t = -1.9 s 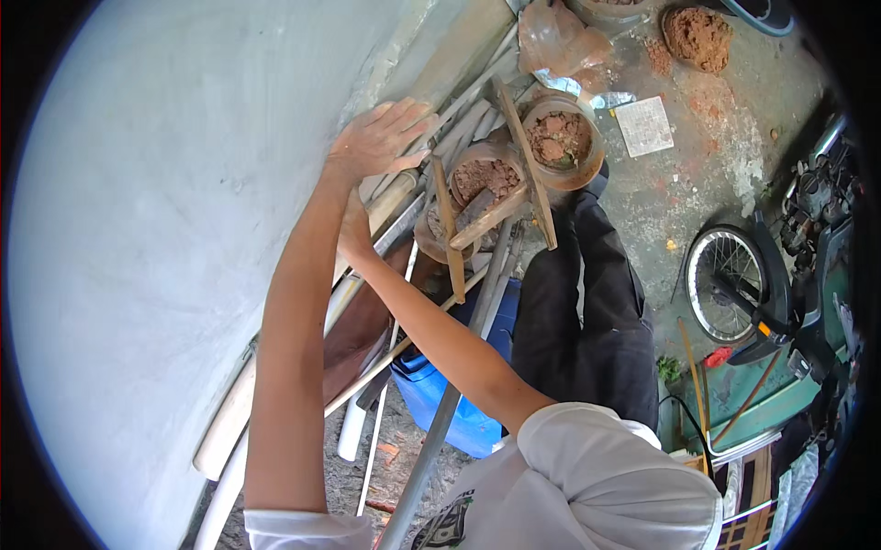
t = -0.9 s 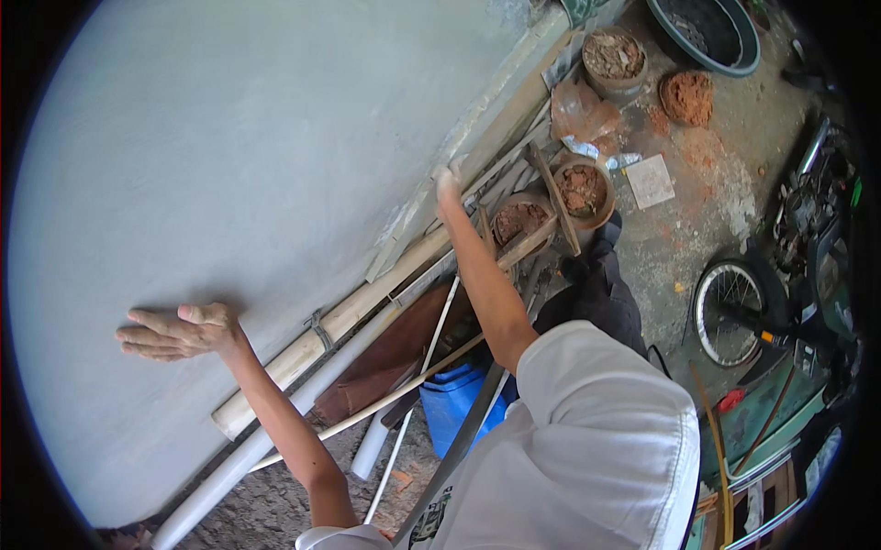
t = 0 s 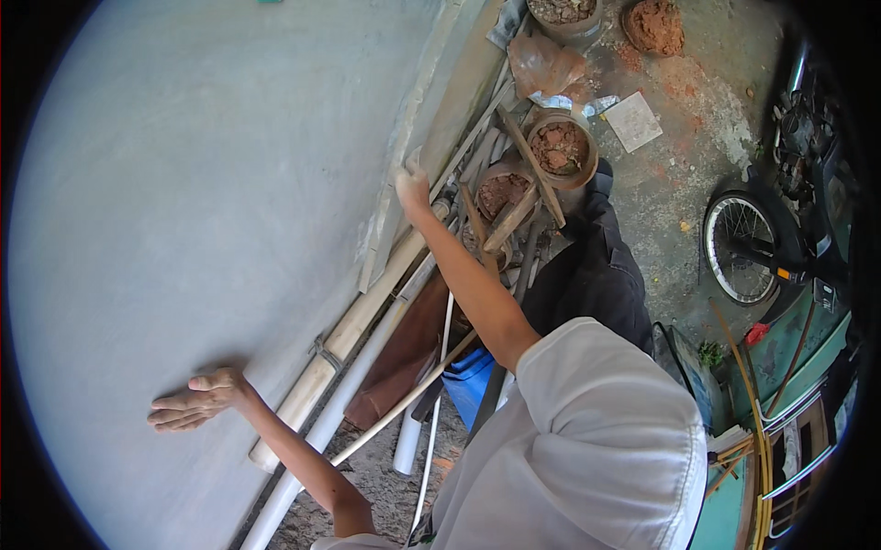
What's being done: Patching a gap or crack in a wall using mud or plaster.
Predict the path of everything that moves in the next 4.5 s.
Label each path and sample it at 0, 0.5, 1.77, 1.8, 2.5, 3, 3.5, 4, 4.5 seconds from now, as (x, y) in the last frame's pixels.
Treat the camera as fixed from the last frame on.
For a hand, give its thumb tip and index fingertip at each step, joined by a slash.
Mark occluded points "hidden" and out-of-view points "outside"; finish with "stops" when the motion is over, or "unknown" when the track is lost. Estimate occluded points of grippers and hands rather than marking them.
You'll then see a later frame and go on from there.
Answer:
small folded piece of pale sandpaper: (410, 162) (411, 157) (414, 154) (414, 156) (416, 153) (422, 144) (422, 146) (431, 134) (418, 140)
right hand: (402, 163)/(415, 151) (394, 164)/(407, 152) (396, 169)/(402, 153) (396, 169)/(402, 153) (404, 176)/(401, 164) (408, 169)/(411, 151) (410, 150)/(427, 130) (427, 140)/(434, 133) (413, 142)/(421, 131)

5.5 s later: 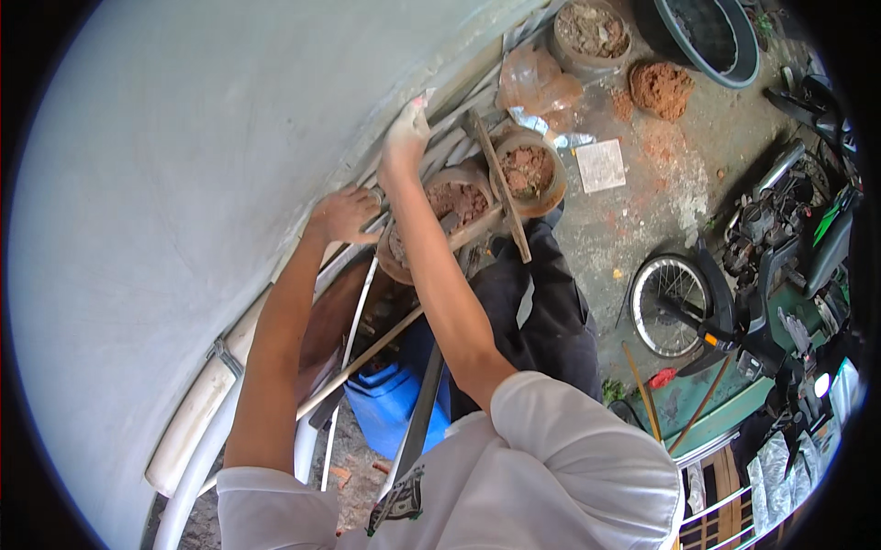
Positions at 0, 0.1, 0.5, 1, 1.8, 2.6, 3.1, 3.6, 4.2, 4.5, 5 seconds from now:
small folded piece of pale sandpaper: (424, 99) (423, 98) (425, 94) (436, 84) (457, 67) (457, 62) stops
left hand: (378, 233)/(373, 209) (377, 234)/(371, 212) (376, 231)/(370, 210) (375, 236)/(367, 216) (374, 232)/(366, 214) (379, 227)/(374, 208) (400, 205)/(403, 188) (422, 169)/(408, 148) (414, 180)/(414, 149) stops
right hand: (421, 101)/(408, 99) (418, 102)/(404, 102) (422, 97)/(410, 93) (439, 89)/(424, 85) (448, 72)/(423, 91) (456, 63)/(428, 74) (462, 57)/(450, 54) (456, 61)/(436, 69) stops

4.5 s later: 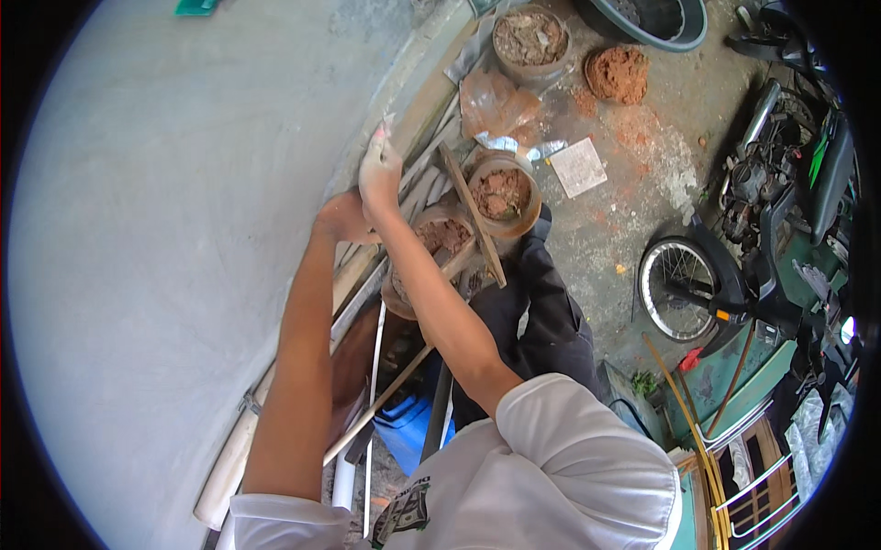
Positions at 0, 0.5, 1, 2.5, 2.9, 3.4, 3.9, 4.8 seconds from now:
small folded piece of pale sandpaper: (387, 124) (393, 123) (398, 117) (410, 102) (410, 102) (404, 106) (397, 124) (390, 138)
left hand: (379, 239)/(371, 212) (383, 234)/(377, 210) (382, 238)/(383, 207) (378, 239)/(375, 214) (379, 243)/(373, 218) (365, 250)/(367, 220) (363, 257)/(360, 226) (374, 241)/(365, 208)
right hand: (390, 126)/(372, 133) (392, 125)/(375, 133) (391, 124)/(376, 135) (419, 103)/(399, 115) (407, 107)/(386, 128) (388, 114)/(371, 132) (387, 129)/(373, 136) (377, 143)/(356, 161)

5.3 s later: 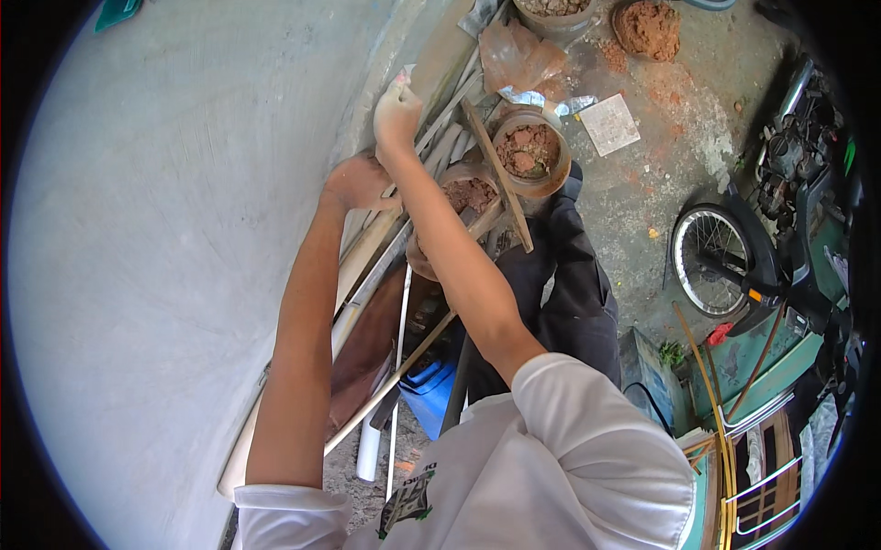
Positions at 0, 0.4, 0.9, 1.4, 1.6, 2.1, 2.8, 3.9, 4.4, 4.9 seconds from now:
small folded piece of pale sandpaper: (406, 74) (397, 73) (388, 88) (403, 71) (398, 76) (412, 51) (404, 42) (424, 40) (414, 71) (408, 50)
right hand: (400, 82)/(381, 106) (395, 78)/(376, 105) (385, 94)/(371, 121) (395, 80)/(376, 104) (400, 78)/(383, 102) (402, 53)/(388, 77) (397, 32)/(396, 33) (408, 32)/(432, 35) (415, 47)/(410, 55) (383, 69)/(373, 79)

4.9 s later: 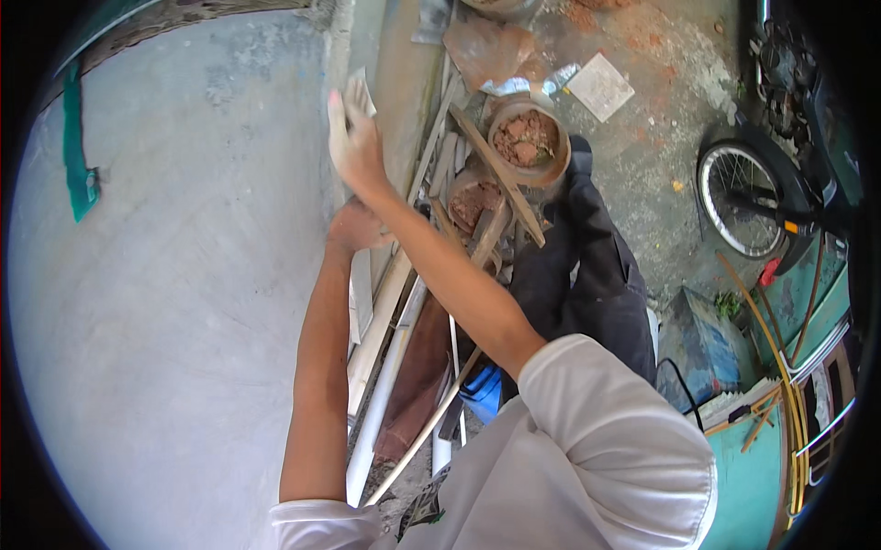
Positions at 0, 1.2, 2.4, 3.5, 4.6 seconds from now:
small folded piece of pale sandpaper: (359, 92) (372, 38) (367, 49) (365, 132) (372, 131)
right hand: (341, 120)/(340, 129) (361, 38)/(360, 70) (352, 63)/(352, 83) (351, 139)/(352, 148) (367, 138)/(358, 153)

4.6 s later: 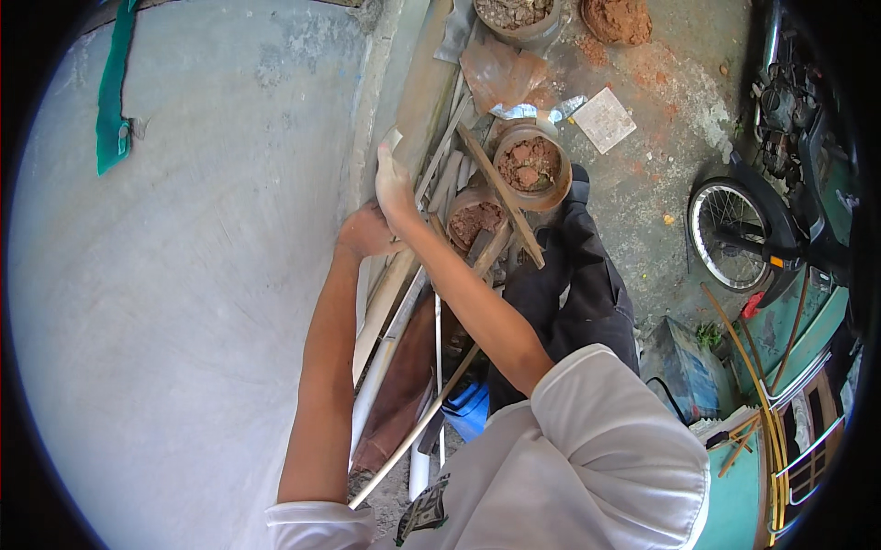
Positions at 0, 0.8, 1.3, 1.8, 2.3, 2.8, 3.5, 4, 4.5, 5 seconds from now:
small folded piece of pale sandpaper: (392, 140) (384, 149) (391, 142) (377, 165) (394, 136) (397, 124) (401, 118) (386, 122) (399, 106) (410, 87)
right hand: (388, 146)/(374, 160) (364, 164)/(383, 148) (370, 150)/(392, 135) (389, 128)/(384, 141) (389, 128)/(380, 137) (383, 121)/(382, 127) (400, 114)/(407, 110) (390, 115)/(378, 129) (396, 103)/(390, 120) (411, 83)/(403, 97)

